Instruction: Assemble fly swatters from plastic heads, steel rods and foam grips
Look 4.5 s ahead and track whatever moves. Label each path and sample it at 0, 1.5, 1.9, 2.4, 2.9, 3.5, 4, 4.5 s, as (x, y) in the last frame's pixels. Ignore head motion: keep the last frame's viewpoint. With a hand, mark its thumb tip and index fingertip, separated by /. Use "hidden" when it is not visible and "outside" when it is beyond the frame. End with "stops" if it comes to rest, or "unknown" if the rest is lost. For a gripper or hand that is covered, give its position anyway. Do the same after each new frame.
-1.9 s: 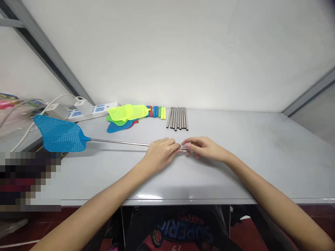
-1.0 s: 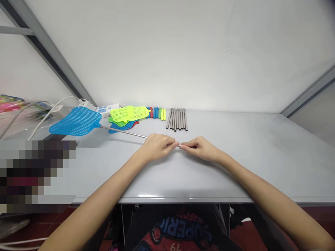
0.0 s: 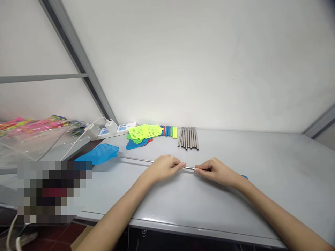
blue fly swatter with telescopic steel rod and blue grip: (150, 162) (159, 152) (158, 150) (157, 150) (155, 150) (157, 149) (164, 145) (168, 139)
left hand: (186, 164)/(174, 173) (191, 164)/(182, 168) (189, 160)/(180, 166) (186, 157)/(176, 163) (183, 155)/(173, 162) (187, 156)/(186, 152) (206, 184)/(194, 194) (179, 138)/(181, 146)
right hand: (199, 170)/(210, 178) (194, 165)/(200, 175) (193, 166)/(202, 176) (196, 166)/(204, 176) (198, 166)/(206, 175) (199, 164)/(205, 176) (202, 162)/(210, 173) (200, 162)/(203, 173)

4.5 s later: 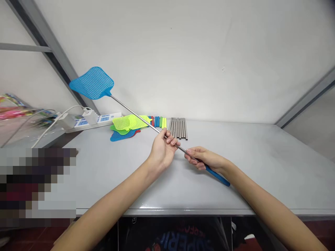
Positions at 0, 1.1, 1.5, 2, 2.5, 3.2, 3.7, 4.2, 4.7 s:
blue fly swatter with telescopic steel rod and blue grip: (155, 130) (150, 134) (150, 134) (150, 135) (158, 140) (156, 142) (155, 142) (152, 136) (148, 135)
left hand: (167, 129)/(169, 137) (151, 123)/(153, 138) (151, 124)/(150, 137) (156, 126)/(153, 140) (165, 134)/(162, 147) (167, 136)/(164, 150) (175, 139)/(169, 154) (160, 129)/(159, 146) (154, 126)/(152, 141)
right hand: (187, 151)/(190, 162) (179, 159)/(185, 165) (180, 161)/(186, 166) (184, 163)/(190, 168) (189, 165)/(192, 170) (190, 170)/(187, 170) (188, 167)/(185, 169) (184, 169)/(190, 169) (184, 166)/(190, 170)

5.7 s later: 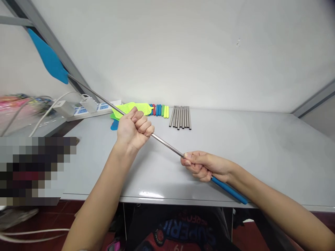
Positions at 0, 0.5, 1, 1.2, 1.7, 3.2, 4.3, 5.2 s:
blue fly swatter with telescopic steel rod and blue grip: (135, 123) (139, 124) (141, 124) (143, 129) (145, 133) (138, 123) (106, 110) (122, 119)
left hand: (138, 110)/(132, 122) (144, 112)/(138, 123) (148, 114)/(144, 124) (148, 119)/(147, 128) (159, 126)/(157, 136) (160, 120)/(157, 134) (145, 105)/(142, 114) (154, 114)/(150, 128)
right hand: (185, 157)/(191, 165) (189, 155)/(188, 165) (192, 152)/(195, 162) (193, 152)/(197, 162) (196, 152)/(199, 161) (182, 145)/(189, 157) (195, 123)/(196, 129) (186, 134)/(183, 139)

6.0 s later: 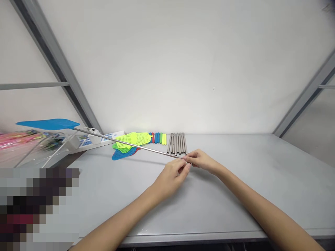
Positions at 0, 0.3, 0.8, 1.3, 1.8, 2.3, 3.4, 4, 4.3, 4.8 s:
left hand: (189, 165)/(189, 173) (182, 163)/(184, 162) (181, 162)/(179, 165) (182, 163)/(180, 167) (183, 163)/(180, 165) (183, 164)/(175, 165) (180, 162)/(165, 161) (177, 160)/(162, 161) (175, 159)/(161, 160) (170, 155)/(162, 159)

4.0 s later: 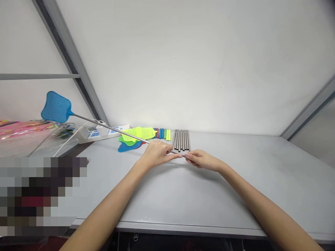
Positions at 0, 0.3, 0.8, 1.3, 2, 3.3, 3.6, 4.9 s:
blue fly swatter with telescopic steel rod and blue grip: (133, 137) (134, 137) (133, 137) (132, 136) (130, 134) (126, 141) (126, 138) (132, 146)
left hand: (181, 156)/(166, 155) (179, 154)/(165, 155) (173, 151)/(166, 154) (173, 150)/(164, 153) (165, 145)/(158, 149) (185, 157)/(177, 158) (183, 155)/(179, 157) (179, 151)/(171, 158)
right hand: (187, 154)/(193, 163) (187, 153)/(194, 163) (188, 153)/(196, 163) (189, 154)/(199, 163) (193, 153)/(205, 160) (189, 156)/(195, 167) (188, 157)/(194, 166) unknown

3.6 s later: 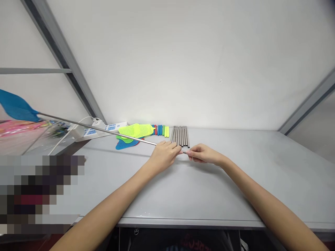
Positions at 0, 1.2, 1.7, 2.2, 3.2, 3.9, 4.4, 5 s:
blue fly swatter with telescopic steel rod and blue grip: (123, 135) (129, 144) (132, 144) (133, 145) (130, 143) (133, 141) (135, 139) (133, 133)
left hand: (181, 152)/(177, 153) (177, 147)/(170, 155) (178, 148)/(170, 155) (181, 153)/(174, 159) (184, 158)/(177, 162) (186, 159)/(178, 159) (184, 156)/(177, 158) (182, 148)/(174, 152)

